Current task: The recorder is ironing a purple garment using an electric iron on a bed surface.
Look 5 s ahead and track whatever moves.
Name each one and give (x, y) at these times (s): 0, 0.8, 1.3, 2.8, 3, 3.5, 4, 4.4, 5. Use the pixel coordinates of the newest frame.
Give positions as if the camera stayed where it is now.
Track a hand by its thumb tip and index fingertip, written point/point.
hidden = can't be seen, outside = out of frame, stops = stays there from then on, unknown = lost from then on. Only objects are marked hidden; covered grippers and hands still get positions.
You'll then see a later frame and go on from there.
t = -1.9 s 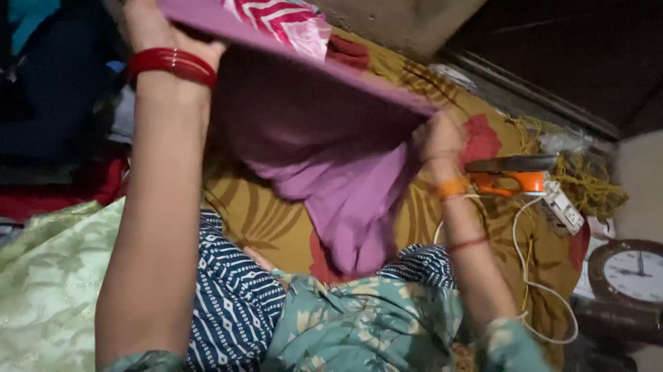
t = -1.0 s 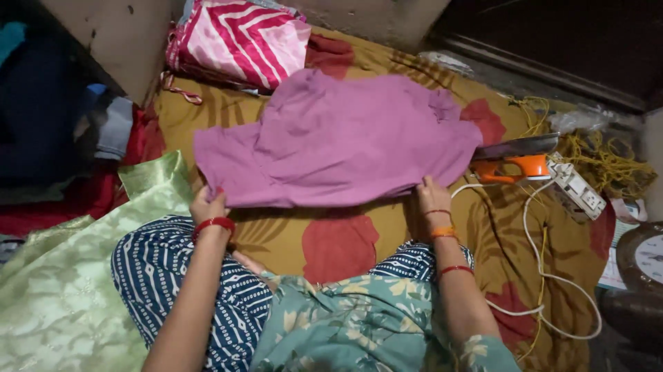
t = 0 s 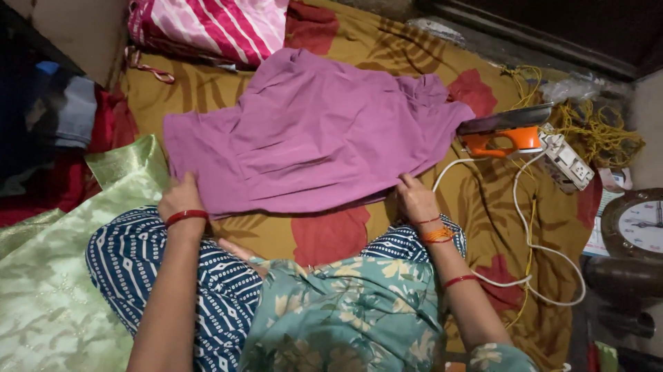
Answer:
purple garment: (316, 136) (310, 151) (314, 151) (311, 138) stops
orange and white electric iron: (503, 134) (503, 134) (503, 134) (503, 134) (503, 134) (503, 134) (503, 134) (503, 134) (540, 114)
left hand: (189, 183)/(190, 180) (219, 127)/(211, 116) (216, 120)/(217, 120) (243, 180)/(215, 162) (244, 181)/(213, 163) (238, 176)/(218, 155) (239, 177)/(218, 156) (265, 171)/(247, 150) (279, 182)/(258, 154)
right hand: (400, 192)/(399, 184) (361, 129)/(359, 123) (352, 63)/(356, 61) (380, 176)/(389, 148) (407, 167)/(421, 144) (412, 159)/(424, 135) (419, 154)/(434, 133) (477, 159)/(488, 161) (517, 149)/(525, 149)

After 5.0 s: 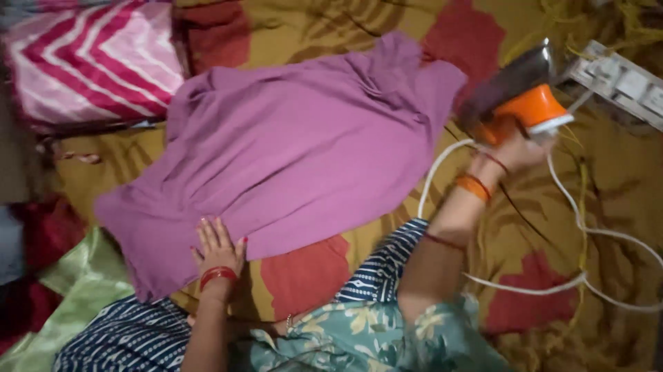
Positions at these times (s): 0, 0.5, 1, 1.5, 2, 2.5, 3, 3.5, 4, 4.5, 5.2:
orange and white electric iron: (516, 101) (390, 236) (116, 283) (57, 265) (96, 260) (91, 238) (96, 268) (100, 247) (105, 257) (139, 259) (169, 241)
left hand: (244, 236)/(214, 214) (236, 246)/(208, 222) (176, 273)/(131, 247) (159, 264)/(144, 244) (172, 257)/(130, 237) (193, 249)/(154, 220) (184, 249)/(152, 219) (185, 251)/(157, 218) (190, 254)/(162, 218) stops
right hand: (529, 113)/(542, 110) (504, 166)/(512, 175) (196, 222)/(200, 209) (152, 221)/(183, 215) (151, 211)/(181, 201) (149, 194)/(180, 187) (170, 218)/(199, 211) (162, 195)/(192, 186) (183, 209)/(213, 202) (214, 209)/(243, 201) (238, 188)/(266, 180)

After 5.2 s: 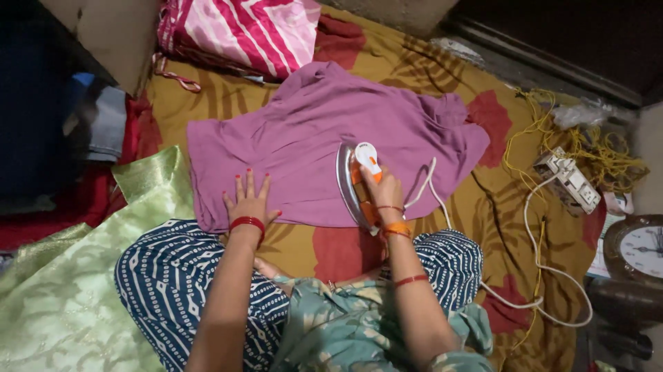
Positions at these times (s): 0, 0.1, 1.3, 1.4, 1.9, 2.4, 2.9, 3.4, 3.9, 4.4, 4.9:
orange and white electric iron: (363, 185) (369, 194) (406, 175) (407, 173) (384, 206) (373, 183) (358, 180) (345, 204) (331, 199) (318, 203) (311, 211)
left hand: (279, 215)/(268, 174) (279, 215)/(268, 174) (280, 215)/(267, 175) (280, 213)/(268, 174) (281, 212)/(267, 174) (280, 212)/(265, 174) (280, 214)/(261, 175) (269, 209)/(237, 173) (255, 216)/(233, 174) (233, 194)/(227, 169) (253, 209)/(226, 169)
right hand: (362, 168)/(375, 170) (368, 178)/(381, 181) (408, 157)/(422, 163) (409, 153)/(422, 159) (383, 200)/(394, 195) (375, 172)/(383, 169) (356, 170)/(368, 163) (344, 205)/(353, 192) (328, 199)/(337, 185) (312, 206)/(321, 187) (305, 215)/(314, 195)

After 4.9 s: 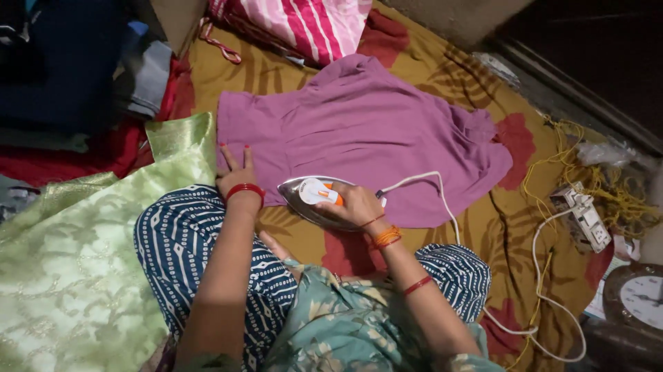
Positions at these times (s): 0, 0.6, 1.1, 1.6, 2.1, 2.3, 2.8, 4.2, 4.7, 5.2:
orange and white electric iron: (323, 203) (323, 207) (325, 183) (335, 190) (352, 176) (353, 188) (373, 171) (412, 186) (415, 208) (422, 194)
left hand: (263, 190)/(246, 144) (263, 175)/(278, 151) (290, 192)/(285, 161) (290, 195)/(289, 162) (290, 197)/(288, 160) (293, 199)/(290, 159) (291, 197)/(290, 159) (289, 199)/(289, 163) stops
right hand: (318, 205)/(329, 187) (321, 210)/(331, 194) (328, 171)/(338, 170) (337, 173)/(350, 177) (358, 156)/(371, 162) (359, 171)/(372, 179) (380, 150)/(390, 161) (422, 167)/(430, 180) (424, 191)/(433, 200) (431, 176)/(440, 187)

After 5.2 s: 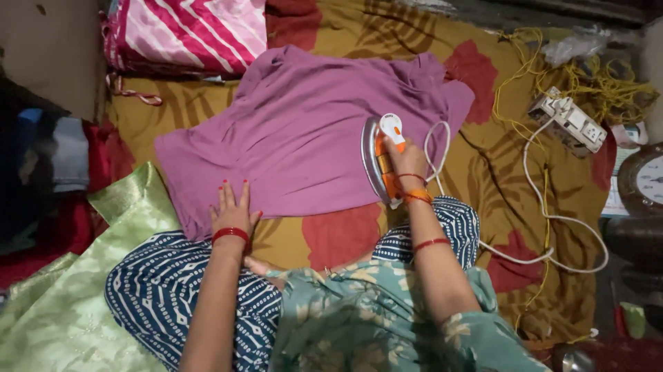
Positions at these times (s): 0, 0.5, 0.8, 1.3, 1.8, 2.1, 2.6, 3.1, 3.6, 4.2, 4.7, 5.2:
orange and white electric iron: (385, 159) (382, 164) (376, 157) (360, 166) (341, 187) (330, 175) (312, 202) (290, 196) (286, 193) (302, 211) (277, 175) (279, 183)
left hand: (260, 213)/(245, 181) (262, 213)/(244, 181) (261, 212)/(239, 179) (264, 214)/(234, 180) (260, 211)/(229, 178) (258, 214)/(227, 180) (229, 237)/(202, 180) (214, 211)/(207, 180) (213, 211)/(209, 180) (250, 201)/(246, 175) (263, 210)/(241, 176) (265, 212)/(241, 178)
right hand: (385, 139)/(401, 145) (382, 146)/(396, 149) (376, 138)/(388, 139) (358, 154)/(373, 152) (342, 186)/(353, 174) (325, 167)/(341, 163) (309, 206)/(318, 186) (285, 196)/(295, 179) (279, 192)/(293, 178) (300, 216)/(309, 196) (274, 161)/(283, 156) (277, 170)/(282, 166)

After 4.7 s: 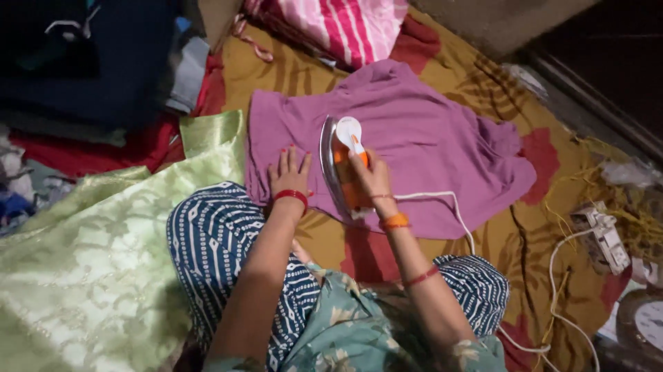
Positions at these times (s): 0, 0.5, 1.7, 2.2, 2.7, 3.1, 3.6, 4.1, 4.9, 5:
orange and white electric iron: (347, 165) (344, 173) (373, 150) (369, 165) (382, 162) (385, 181) (410, 177) (413, 188) (426, 166) (433, 171)
left hand: (311, 190)/(308, 150) (312, 192)/(308, 152) (384, 145)/(369, 111) (373, 162)/(369, 130) (386, 156)/(384, 126) (387, 181)/(389, 148) (412, 178)/(413, 147) (417, 184)/(416, 163) (353, 200)/(350, 160) (350, 200)/(347, 161)
right hand: (354, 152)/(359, 151) (351, 161)/(353, 160) (425, 208)/(432, 196) (425, 216)/(429, 204) (432, 211)/(433, 211) (432, 212)/(433, 212) (448, 212)/(447, 215) (442, 194)/(435, 188) (432, 162)/(431, 153) (440, 168)/(440, 157)

